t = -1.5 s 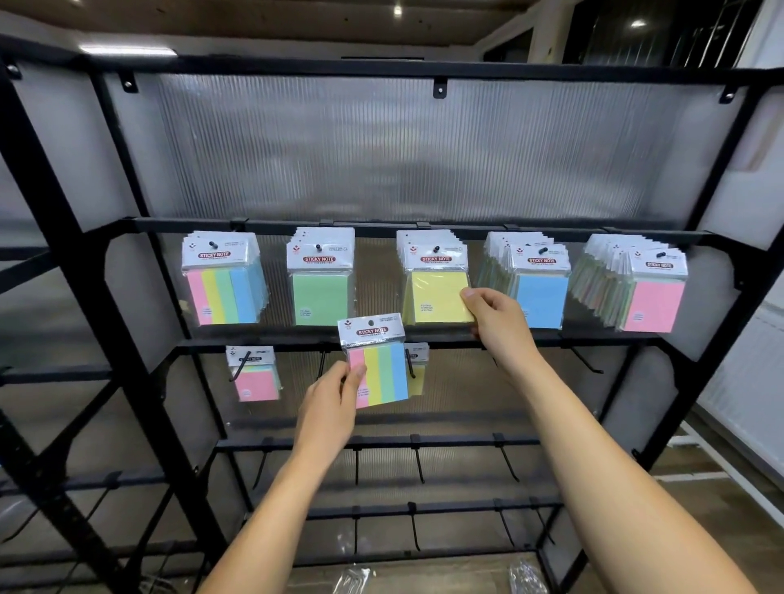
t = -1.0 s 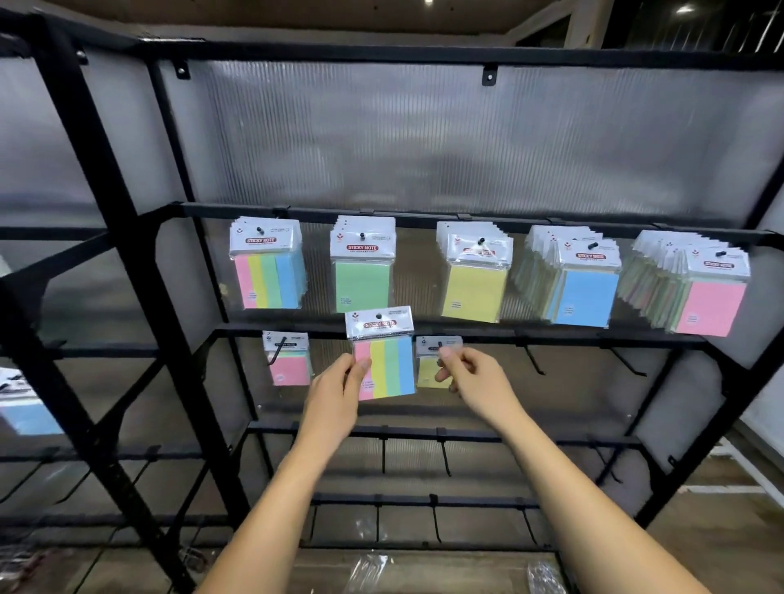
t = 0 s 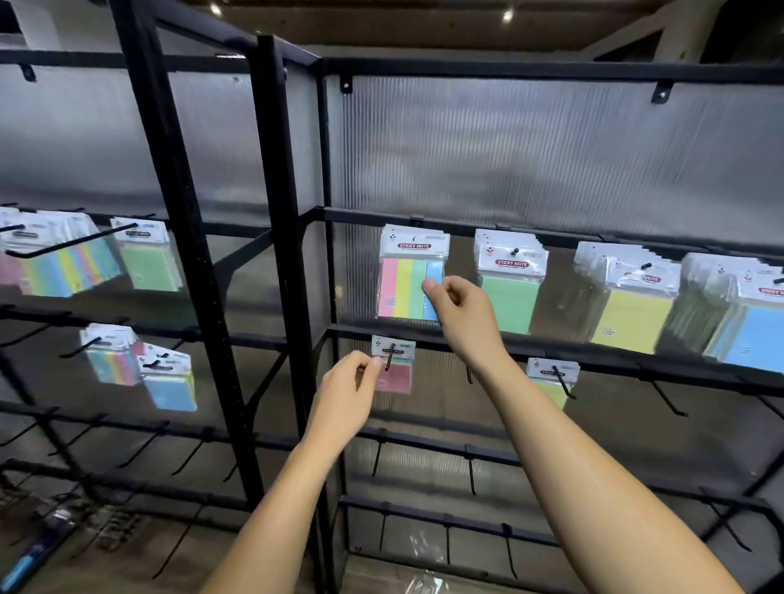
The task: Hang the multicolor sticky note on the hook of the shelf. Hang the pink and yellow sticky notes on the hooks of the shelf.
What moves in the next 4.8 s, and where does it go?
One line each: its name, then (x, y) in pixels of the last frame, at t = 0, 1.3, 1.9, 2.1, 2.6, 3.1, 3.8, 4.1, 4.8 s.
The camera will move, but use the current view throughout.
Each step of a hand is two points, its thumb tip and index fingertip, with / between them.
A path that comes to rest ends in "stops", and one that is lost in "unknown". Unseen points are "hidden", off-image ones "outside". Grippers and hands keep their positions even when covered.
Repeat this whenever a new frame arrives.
pink sticky note pack: (393, 366) (393, 366) (393, 366) (394, 364) (400, 365) (399, 376) (441, 440) (493, 436) (537, 358)
yellow sticky note pack: (550, 385) (550, 385) (550, 385) (548, 387) (543, 388) (544, 400) (554, 448) (587, 443) (645, 302)
left hand: (378, 359)/(377, 381) (414, 399)/(408, 413) (424, 387)/(408, 386) (411, 382)/(386, 379) (406, 377)/(383, 380) (402, 386)/(394, 409) (434, 449)/(424, 478) (483, 441)/(482, 466) (529, 361)/(523, 379)
right hand: (427, 280)/(443, 308) (477, 401)/(470, 421) (544, 404)/(551, 420) (541, 396)/(565, 410) (535, 391)/(558, 403) (551, 403)/(559, 423) (569, 458)/(566, 481) (604, 452)/(618, 491) (679, 300)/(686, 336)

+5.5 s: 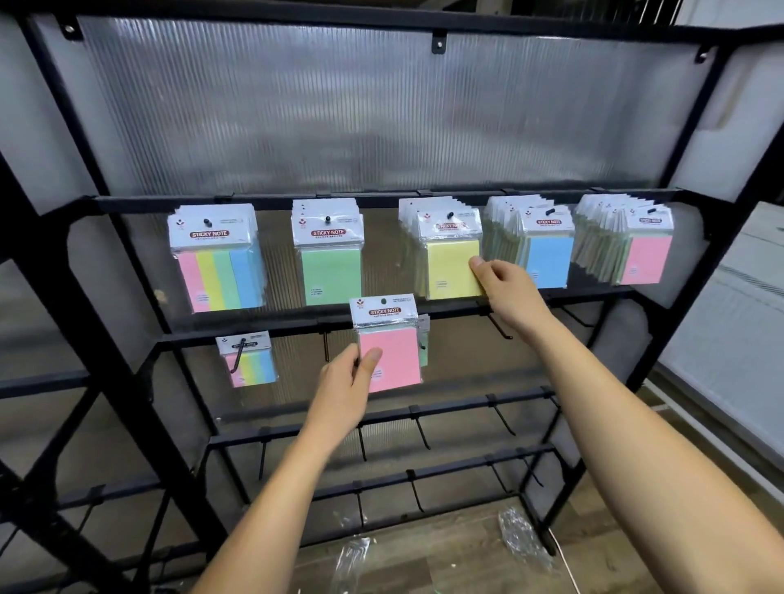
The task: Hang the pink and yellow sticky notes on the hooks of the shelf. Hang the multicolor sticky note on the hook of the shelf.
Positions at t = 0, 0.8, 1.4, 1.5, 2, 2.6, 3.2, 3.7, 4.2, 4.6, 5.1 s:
pink sticky note pack: (387, 344) (612, 305) (666, 244) (661, 243) (660, 243) (649, 248) stops
multicolor sticky note pack (blue, yellow, pink, green): (423, 343) (423, 343) (423, 343) (423, 343) (423, 343) (423, 343) (423, 343) (423, 343) (406, 344) (415, 353) (433, 375)
left hand: (376, 350)/(378, 368) (617, 313)/(602, 324) (607, 307)/(596, 301) (606, 308)/(595, 303) (609, 316)/(598, 310) (578, 336)/(569, 335) (457, 400)/(448, 405) (387, 388)/(379, 393) (365, 376)/(361, 379) (377, 374)/(373, 378) (397, 359)/(378, 348)
right hand: (473, 257)/(482, 291) (635, 309)/(628, 335) (701, 239)/(693, 275) (697, 237)/(684, 273) (693, 238)/(703, 269) (639, 303)/(636, 321) (494, 379)/(503, 399) (430, 361)/(439, 372) (405, 352)/(420, 359) (420, 353)/(432, 374) (442, 379)/(463, 405)

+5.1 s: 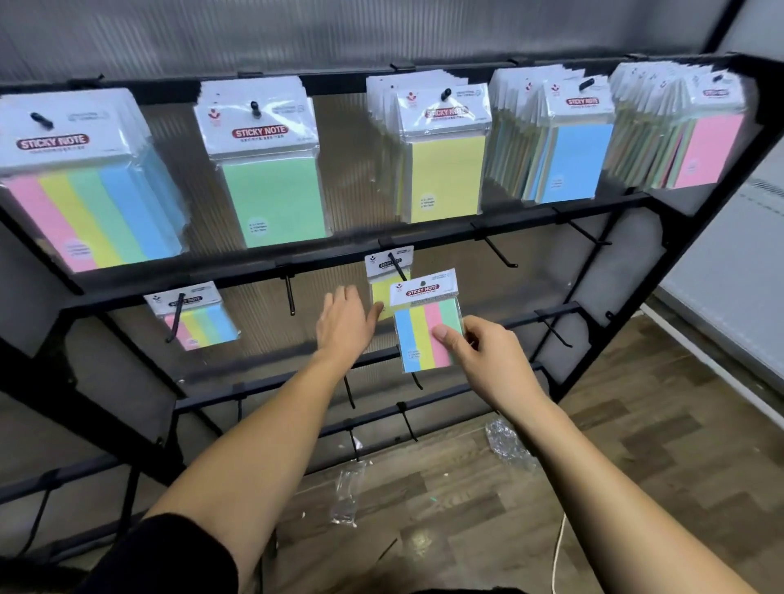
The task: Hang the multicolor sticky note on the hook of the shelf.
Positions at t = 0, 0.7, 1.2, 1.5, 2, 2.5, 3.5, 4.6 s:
multicolor sticky note pack (blue, yellow, pink, green): (428, 322) (450, 327) (504, 342) (518, 357) (305, 370) (53, 188) (85, 194) (85, 194)
yellow sticky note pack: (387, 283) (398, 296) (437, 343) (455, 367) (203, 454) (20, 411) (133, 398) (465, 149)
left hand: (381, 301)/(356, 290) (395, 305)/(393, 317) (410, 352)/(415, 377) (416, 372)/(425, 408) (180, 463)/(200, 510) outside/(27, 476) (111, 412)/(111, 460) (402, 278)/(394, 278)
right hand: (440, 326)/(466, 354) (460, 330)/(484, 360) (514, 344)/(552, 375) (530, 357)/(576, 389) (325, 371)/(384, 391) (62, 182)/(146, 230) (218, 309)/(231, 351) (509, 133)/(532, 185)

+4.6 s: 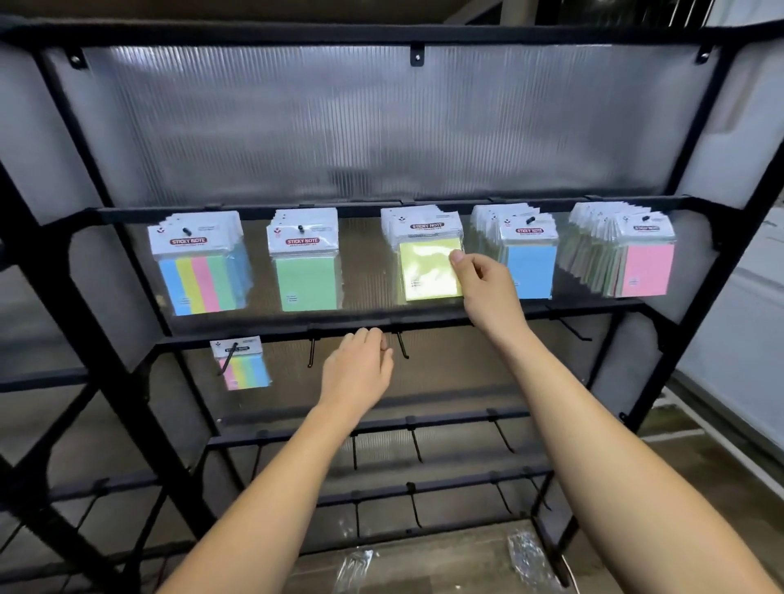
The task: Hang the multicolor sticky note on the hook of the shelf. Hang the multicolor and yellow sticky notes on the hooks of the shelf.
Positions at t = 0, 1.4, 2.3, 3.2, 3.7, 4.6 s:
multicolor sticky note pack (pink, yellow, green, blue): (241, 365) (241, 365) (241, 365) (239, 368) (223, 390) (257, 372)
left hand: (388, 344)/(384, 345) (393, 366)/(389, 368) (222, 421)/(215, 426) (203, 397)/(199, 402) (198, 414)/(197, 418) (248, 380)/(227, 376)
right hand: (455, 251)/(469, 285) (453, 272)/(457, 303) (265, 396)/(275, 414) (247, 374)/(263, 386) (240, 390)/(246, 410) (271, 375)/(279, 399)

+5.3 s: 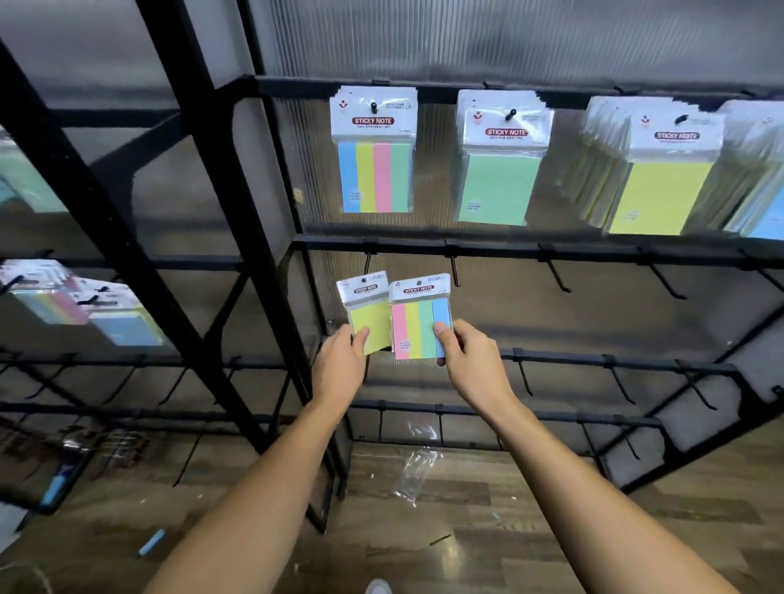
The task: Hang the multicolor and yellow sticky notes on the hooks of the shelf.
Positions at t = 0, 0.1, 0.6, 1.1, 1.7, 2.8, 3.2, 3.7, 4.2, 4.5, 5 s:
multicolor sticky note pack (pink, yellow, green, blue): (421, 318) (428, 329) (404, 291) (373, 154) (373, 158) (379, 162) stops
yellow sticky note pack: (368, 314) (374, 325) (348, 338) (325, 301) (322, 303) (628, 327) (740, 252) (751, 173) (744, 162) (745, 163) (722, 176)
left hand: (363, 329)/(355, 351) (362, 337)/(353, 361) (336, 341)/(331, 372) (321, 309)/(312, 337) (326, 312)/(316, 337) (574, 333)/(563, 360) (606, 308)/(587, 311) (605, 283)/(584, 284) (601, 281)/(583, 283) (599, 282)/(581, 284) (588, 293)/(571, 294)
right hand: (439, 324)/(440, 350) (446, 333)/(454, 365) (427, 297)/(436, 335) (402, 157)/(410, 201) (398, 161)/(405, 209) (622, 338)/(629, 372) (726, 259)/(707, 291) (738, 174)/(737, 221) (732, 169)/(757, 218) (738, 169)/(760, 220) (717, 190)/(706, 235)

